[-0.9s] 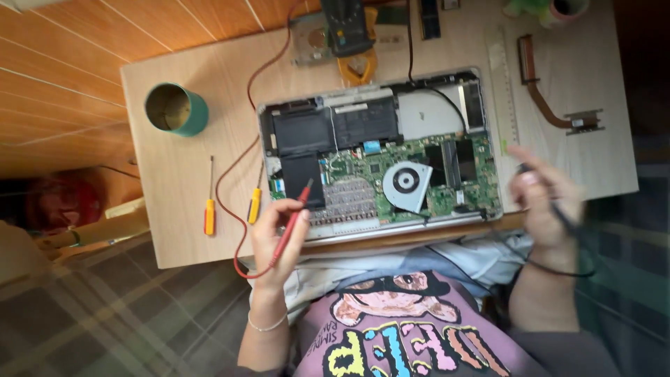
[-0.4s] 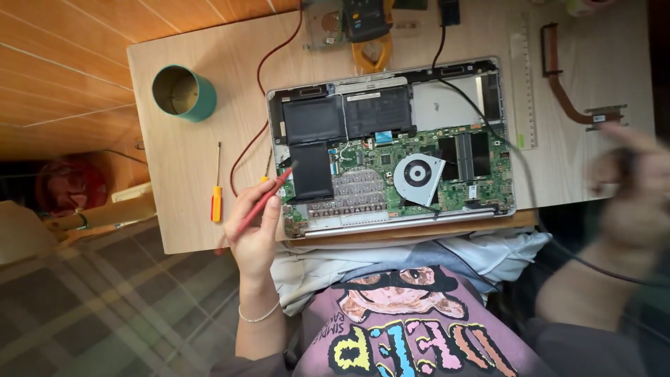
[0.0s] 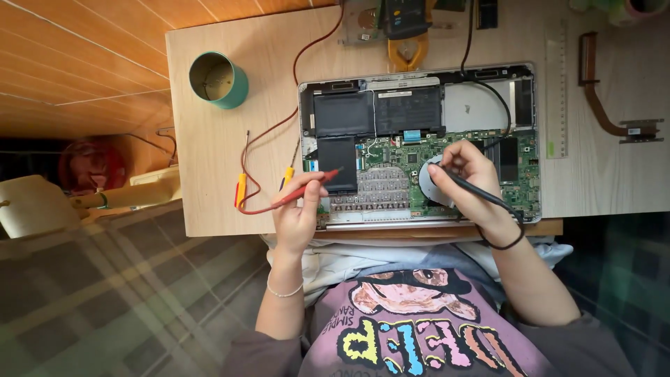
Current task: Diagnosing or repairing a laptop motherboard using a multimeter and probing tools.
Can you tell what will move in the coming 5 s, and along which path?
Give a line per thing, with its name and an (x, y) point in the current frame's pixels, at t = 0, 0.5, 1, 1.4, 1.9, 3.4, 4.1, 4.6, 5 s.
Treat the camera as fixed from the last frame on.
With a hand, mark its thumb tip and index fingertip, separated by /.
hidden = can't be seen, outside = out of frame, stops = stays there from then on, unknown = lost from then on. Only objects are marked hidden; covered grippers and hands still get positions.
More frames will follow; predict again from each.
red multimeter probe: (307, 187) (399, 212) (365, 195) (412, 231) (397, 172) (350, 145) (305, 154) (337, 170) (360, 188)
black multimeter probe: (471, 188) (459, 228) (437, 194) (473, 246) (592, 151) (573, 164) (527, 171) (487, 184) (475, 186)
silver laptop cooling fan: (432, 181) (432, 181) (432, 181) (432, 181) (432, 181) (379, 164) (365, 163) stops
left hand: (314, 183)/(320, 176) (408, 224)/(413, 213) (387, 201)/(386, 197) (418, 250)/(427, 243) (420, 191)/(412, 180) (383, 178)/(359, 155) (337, 162)/(320, 155) (323, 189)/(331, 154) (374, 188)/(379, 179)
right hand: (433, 171)/(440, 166) (419, 233)/(431, 220) (445, 265)/(450, 243) (471, 238)/(434, 208) (543, 162)/(564, 160) (551, 145)/(547, 144) (495, 164)/(500, 155) (443, 171)/(451, 172) (436, 173)/(448, 171)

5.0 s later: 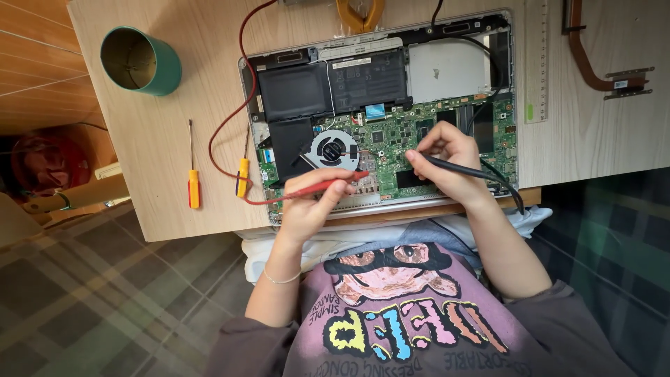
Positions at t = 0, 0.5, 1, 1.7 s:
red multimeter probe: (328, 184) (355, 172) (356, 175) (365, 178)
left hand: (343, 183)/(348, 171) (378, 169)/(373, 162) (383, 166)/(375, 162) (389, 168)/(379, 167)

